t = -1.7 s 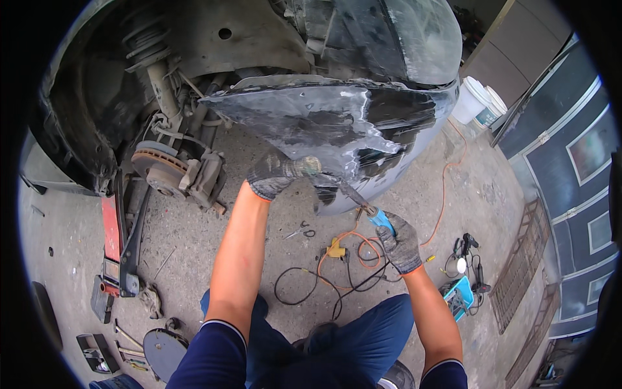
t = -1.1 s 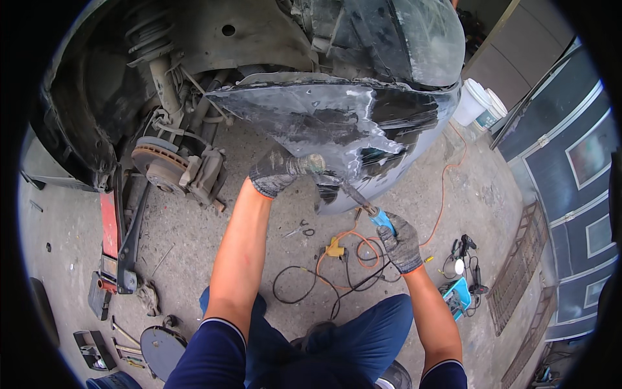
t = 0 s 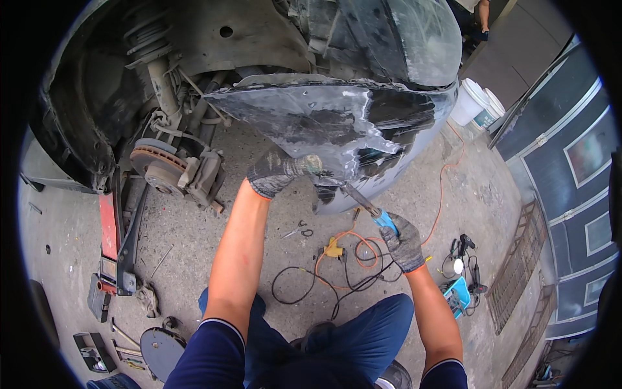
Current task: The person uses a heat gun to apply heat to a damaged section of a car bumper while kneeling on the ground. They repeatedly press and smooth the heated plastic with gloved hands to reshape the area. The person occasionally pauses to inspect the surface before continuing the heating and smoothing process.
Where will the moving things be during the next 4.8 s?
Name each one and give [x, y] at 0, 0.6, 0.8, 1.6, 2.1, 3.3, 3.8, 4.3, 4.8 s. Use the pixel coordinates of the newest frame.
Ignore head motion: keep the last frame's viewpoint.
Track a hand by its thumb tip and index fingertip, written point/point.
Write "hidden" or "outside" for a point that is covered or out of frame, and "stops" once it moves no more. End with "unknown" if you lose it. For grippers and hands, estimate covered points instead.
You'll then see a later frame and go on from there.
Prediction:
blue-handled soldering iron: [377, 213] [376, 211] [378, 211] [365, 263] [347, 278] stops
left hand: [322, 166]/[314, 125] [319, 167]/[312, 127] [320, 166]/[313, 126] [324, 147]/[297, 114] [270, 119]/[262, 98] [237, 106]/[238, 89] [320, 170]/[293, 120] [323, 191]/[313, 142] [316, 202]/[320, 153]
right hand: [383, 227]/[385, 216] [381, 225]/[384, 213] [381, 226]/[384, 215] [370, 279]/[370, 272] [349, 293]/[347, 293] stops

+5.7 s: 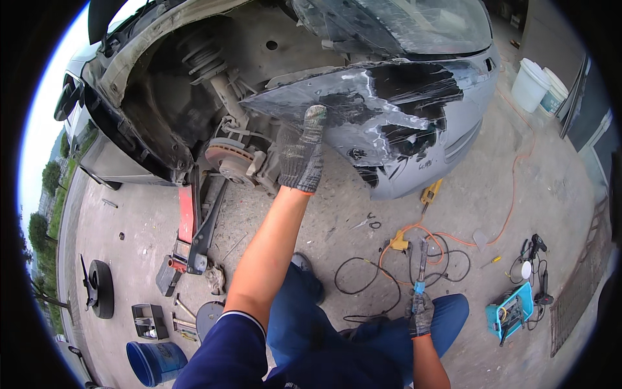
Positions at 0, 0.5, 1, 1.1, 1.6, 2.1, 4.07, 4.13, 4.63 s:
blue-handled soldering iron: [421, 280] [404, 205] [401, 186] [400, 184] [401, 178] [398, 178] [444, 191] [444, 191] [445, 198]
left hand: [319, 109]/[311, 103] [269, 114]/[293, 96] [273, 112]/[295, 97] [272, 112]/[294, 96] [267, 113]/[287, 98] [265, 116]/[285, 97] [324, 111]/[312, 97] [313, 113]/[301, 98] [330, 115]/[312, 101]
right hand: [418, 293]/[414, 292] [401, 224]/[400, 219] [395, 206]/[398, 201] [395, 205]/[398, 200] [394, 197]/[403, 185] [396, 194]/[401, 182] [430, 207]/[435, 196] [432, 208]/[434, 196] [433, 214]/[435, 204]

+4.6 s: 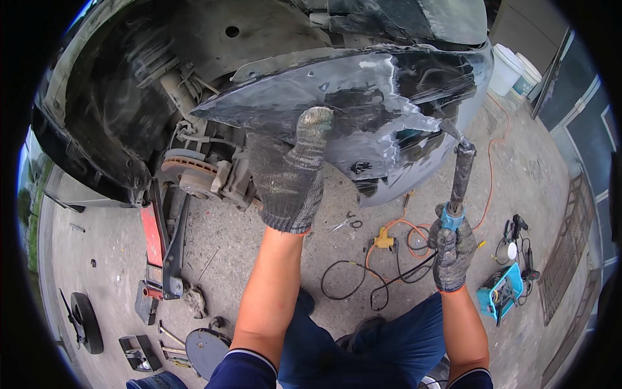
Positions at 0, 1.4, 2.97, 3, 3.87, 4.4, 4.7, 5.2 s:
blue-handled soldering iron: [455, 206] [457, 220] [447, 233] [447, 233] [502, 275] [482, 284] stops
left hand: [327, 117]/[298, 97] [264, 103]/[270, 86] [284, 133]/[297, 131] [280, 132]/[295, 130] [359, 199]/[342, 172] [341, 189]/[359, 128] [341, 191]/[372, 130] [394, 126]/[413, 59]
right hand: [445, 228]/[441, 212] [445, 239]/[444, 218] [439, 251]/[437, 230] [439, 252]/[437, 230] [493, 290]/[486, 281] [475, 298]/[467, 290] [470, 297]/[461, 290] [469, 296]/[461, 290]

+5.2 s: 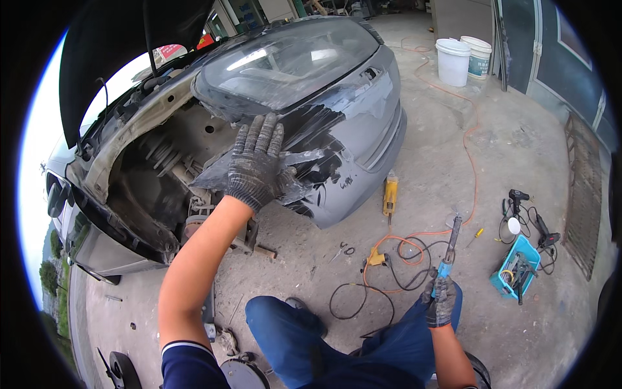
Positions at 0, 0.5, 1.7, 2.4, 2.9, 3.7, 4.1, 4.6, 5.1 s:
blue-handled soldering iron: [448, 261] [444, 266] [461, 262] [474, 277] [483, 270] stops
left hand: [289, 166]/[279, 125] [263, 180]/[252, 137] [343, 288]/[342, 272] [296, 205]/[299, 207] [297, 194]/[296, 186] [264, 195]/[273, 182] [257, 193]/[268, 176] [262, 194]/[273, 175] [262, 192]/[274, 175]
right hand: [440, 277]/[434, 275] [438, 280]/[431, 278] [449, 275]/[447, 273] [478, 268]/[473, 273] [480, 268]/[475, 273] [476, 270]/[470, 274] [476, 271]/[470, 274] [480, 272]/[475, 274] [481, 272]/[476, 274]

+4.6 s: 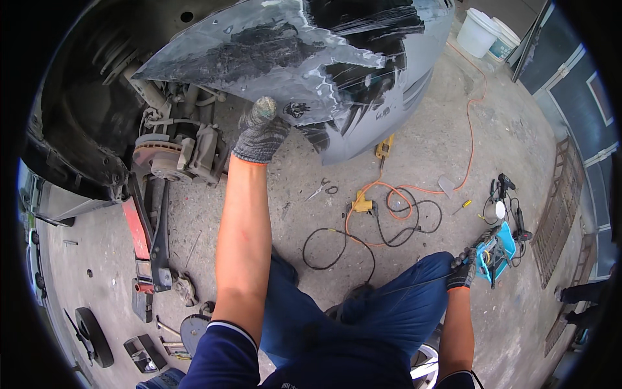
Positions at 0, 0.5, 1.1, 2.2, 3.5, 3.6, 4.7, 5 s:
blue-handled soldering iron: [474, 249] [474, 247] [475, 247] [482, 242] [461, 246] [452, 253] [448, 269] [448, 269]
black power cord with plug: [332, 249] [332, 249] [332, 249] [332, 249] [334, 243] [333, 247] [330, 264] [328, 263]
left hand: [257, 104]/[274, 79] [256, 101]/[274, 79] [263, 100]/[276, 81] [324, 189]/[308, 177] [331, 252]/[325, 252] [331, 262]/[325, 260] [325, 282]/[321, 278] [328, 275]/[323, 271]
right hand: [474, 249]/[467, 250] [474, 249]/[467, 249] [474, 249]/[468, 250] [466, 245]/[460, 246] [450, 252]/[450, 257] [440, 260]/[441, 265] [396, 225]/[400, 223] [367, 221]/[373, 222]

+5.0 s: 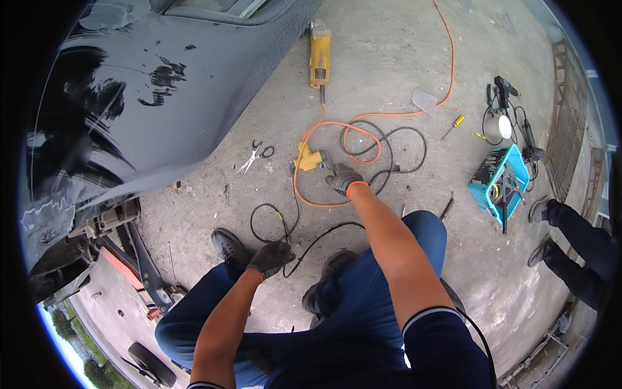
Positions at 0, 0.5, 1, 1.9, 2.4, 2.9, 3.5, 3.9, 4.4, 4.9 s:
blue-handled soldering iron: [446, 211] [446, 211] [446, 211] [446, 211] [446, 211] [446, 211] [446, 211] [446, 211] [446, 211] [441, 225]
black power cord with plug: [290, 243] [289, 255] [290, 261] [272, 246] [272, 248] [236, 305] [440, 273] [406, 304] [315, 290] [282, 269]
yellow socket on orange extension cord: [309, 159] [302, 155] [306, 156] [349, 135] [326, 144] stops
left hand: [294, 257]/[289, 251] [276, 184]/[276, 183] [290, 169]/[296, 171] [243, 191]/[246, 191] [202, 214]/[214, 203] [132, 325]/[133, 288] [384, 350]/[365, 281] [401, 349]/[407, 305] [307, 326]/[303, 314] [281, 305]/[244, 257]
right hand: [324, 175]/[337, 170] [323, 152]/[326, 160] [337, 155]/[335, 161] [357, 136]/[359, 137] [286, 239]/[271, 207] [281, 277]/[270, 253] [406, 300]/[410, 286] [396, 364]/[399, 354] [440, 234]/[445, 239] [419, 228]/[424, 231]

